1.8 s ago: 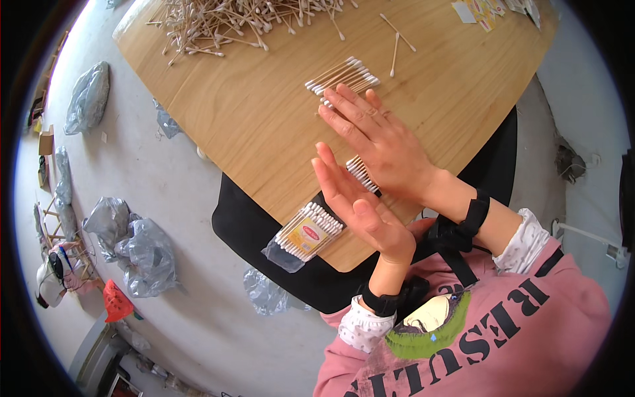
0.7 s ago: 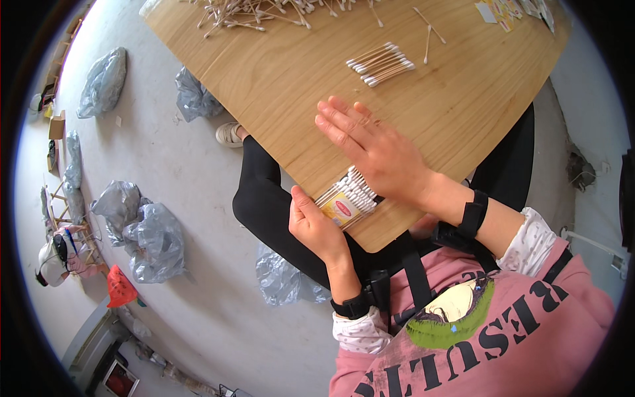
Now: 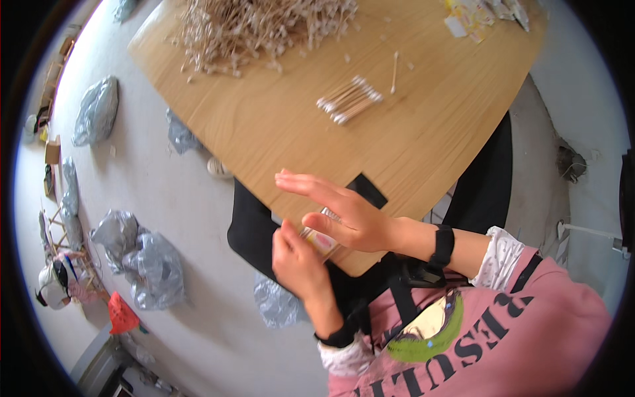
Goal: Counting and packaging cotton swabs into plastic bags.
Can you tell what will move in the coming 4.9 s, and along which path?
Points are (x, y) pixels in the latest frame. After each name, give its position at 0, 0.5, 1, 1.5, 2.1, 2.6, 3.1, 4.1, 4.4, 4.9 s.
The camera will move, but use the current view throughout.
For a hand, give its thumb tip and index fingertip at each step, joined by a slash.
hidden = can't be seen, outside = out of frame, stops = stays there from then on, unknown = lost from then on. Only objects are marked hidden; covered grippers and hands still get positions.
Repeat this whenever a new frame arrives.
row of cotton swabs: (349, 99) (352, 100) (374, 131) (378, 137) (390, 152) (385, 130) (384, 125) (384, 141) stops
single cotton swab: (394, 49) (392, 46) (362, 93) (342, 111) hidden hidden hidden hidden hidden hidden
single cotton swab: (394, 72) (399, 86) hidden hidden hidden hidden hidden hidden hidden hidden
left hand: (284, 223)/(296, 232) (404, 133)/(334, 92) (422, 171)/(357, 129) (420, 169)/(355, 129) (434, 184)/(364, 140) (420, 156)/(341, 118) (314, 160)/(290, 125) (426, 174)/(357, 131) (427, 173)/(357, 130) unknown
right hand: (306, 216)/(283, 176) (404, 78)/(397, 71) (373, 114)/(369, 106) (363, 107)/(361, 103) (424, 111)/(416, 106) (418, 107)/(405, 92) (415, 89)/(373, 79) (437, 128)/(427, 128) (420, 141)/(414, 149) (413, 142)/(414, 149)

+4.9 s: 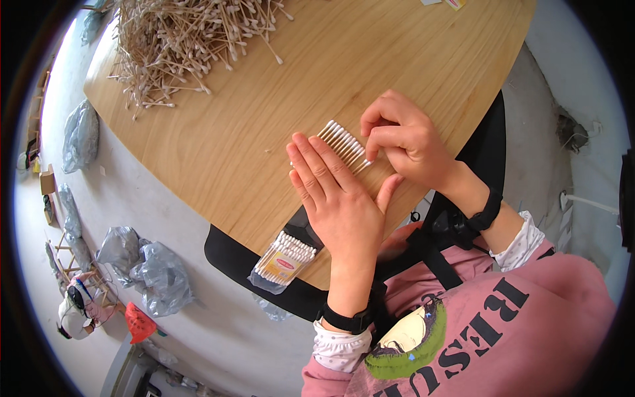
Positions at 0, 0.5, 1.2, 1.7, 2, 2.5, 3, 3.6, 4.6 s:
right hand: (379, 142)/(379, 152) (383, 135)/(375, 146) (379, 133)/(370, 143) (382, 136)/(380, 148) (388, 143)/(383, 157) (387, 139)/(382, 151) (383, 136)/(377, 148) (377, 131)/(363, 138) (367, 119)/(352, 125)

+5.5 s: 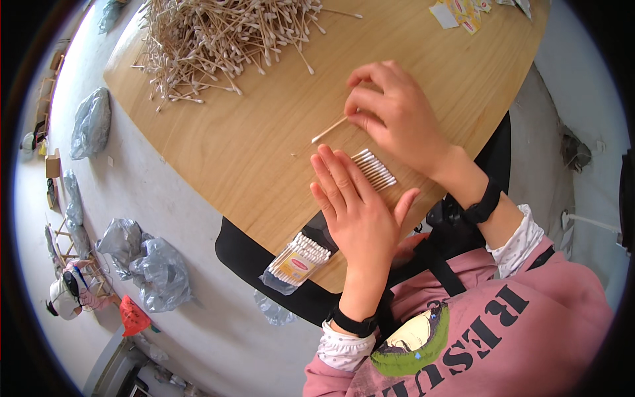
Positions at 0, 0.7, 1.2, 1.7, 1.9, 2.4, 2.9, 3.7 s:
row of cotton swabs: (365, 174) (357, 188) (348, 201) (352, 203) (352, 202) (347, 208) (331, 224) (317, 239)
left hand: (411, 188)/(336, 153) (309, 236)/(282, 183) unknown
right hand: (358, 117)/(357, 111) (360, 157)/(348, 122) (340, 173)/(311, 141) (334, 176)/(309, 144) (333, 174)/(312, 139) (333, 174)/(304, 143) (313, 191)/(285, 165) (297, 213)/(268, 193)

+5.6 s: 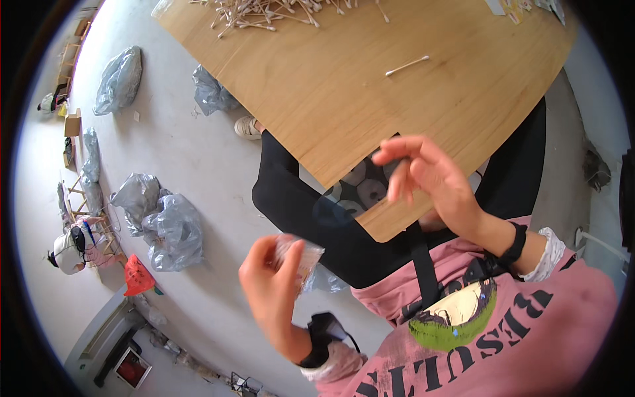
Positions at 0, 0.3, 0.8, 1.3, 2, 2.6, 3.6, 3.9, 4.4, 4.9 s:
clear plastic swab bag with yellow label: (298, 260) (395, 193) (419, 150) (415, 153) (411, 163) (423, 163) (418, 162) stops
left hand: (301, 247)/(290, 245) (390, 194)/(379, 186) (409, 155)/(408, 142) (396, 154)/(399, 142) (411, 171)/(405, 151) (414, 161)/(407, 153) (403, 162)/(404, 149) (413, 161)/(410, 145) (414, 162)/(412, 151) (413, 160)/(409, 151)
right hand: (420, 162)/(383, 148) (427, 187)/(376, 170) (425, 145)/(398, 132) (429, 140)/(402, 130) (436, 150)/(394, 143) (425, 156)/(423, 153) (427, 148)/(417, 144) (427, 148)/(420, 147) (427, 152)/(422, 150) (432, 155)/(427, 152)

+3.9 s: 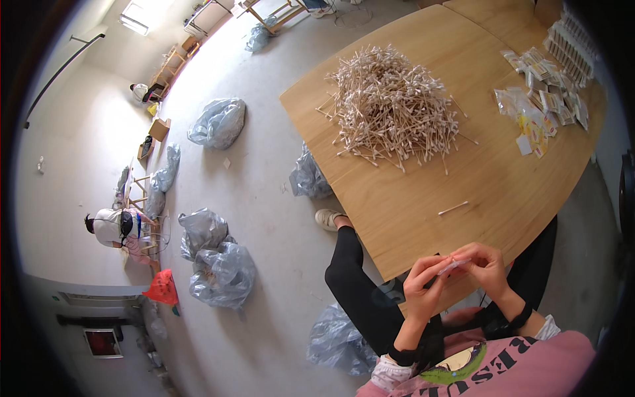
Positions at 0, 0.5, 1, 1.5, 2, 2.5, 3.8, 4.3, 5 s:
clear plastic swab bag with yellow label: (452, 268) (449, 269) (452, 270) (445, 265) (454, 261) (464, 282) (462, 306) (464, 310) (472, 302)
left hand: (449, 270)/(449, 259) (449, 271)/(449, 263) (449, 269)/(448, 263) (436, 265)/(440, 260) (444, 267)/(445, 262) (462, 287)/(461, 279) (450, 308)/(450, 298) (453, 313)/(449, 299) (442, 313)/(447, 305)
right hand: (459, 262)/(454, 261) (459, 265)/(455, 262) (461, 267)/(458, 264) (458, 258)/(453, 257) (464, 257)/(460, 253) (481, 275)/(478, 271) (467, 302)/(469, 297) (470, 313)/(473, 311) (471, 321)/(471, 321)

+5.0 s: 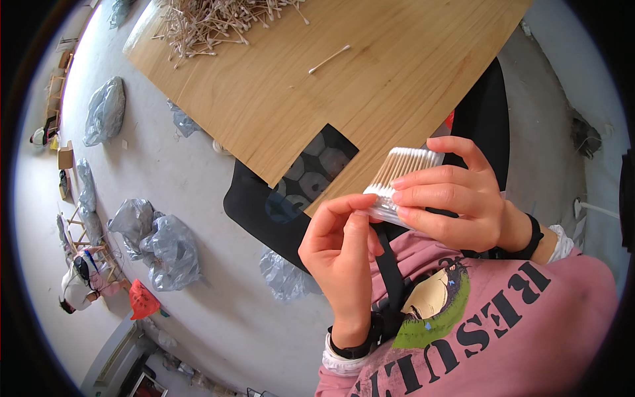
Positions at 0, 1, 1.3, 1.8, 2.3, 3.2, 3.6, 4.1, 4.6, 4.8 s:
clear plastic swab bag with yellow label: (404, 184) (396, 203) (405, 197) (397, 189) (381, 205) (398, 200) (404, 197) (399, 197) (395, 187) (398, 191)
left hand: (360, 212)/(364, 198) (396, 197)/(385, 186) (388, 200)/(374, 194) (371, 212)/(353, 204) (370, 207)/(362, 207) (382, 189)/(372, 188) (390, 195)/(383, 190) (388, 196)/(382, 189) (378, 198)/(369, 181) (366, 202)/(358, 179)
right hand: (414, 215)/(411, 217) (408, 184)/(410, 182) (413, 183)/(414, 180) (403, 190)/(391, 179) (390, 196)/(382, 189) (402, 175)/(390, 173) (405, 181)/(394, 178) (403, 180)/(396, 178) (385, 179)/(385, 172) (380, 187)/(381, 173)

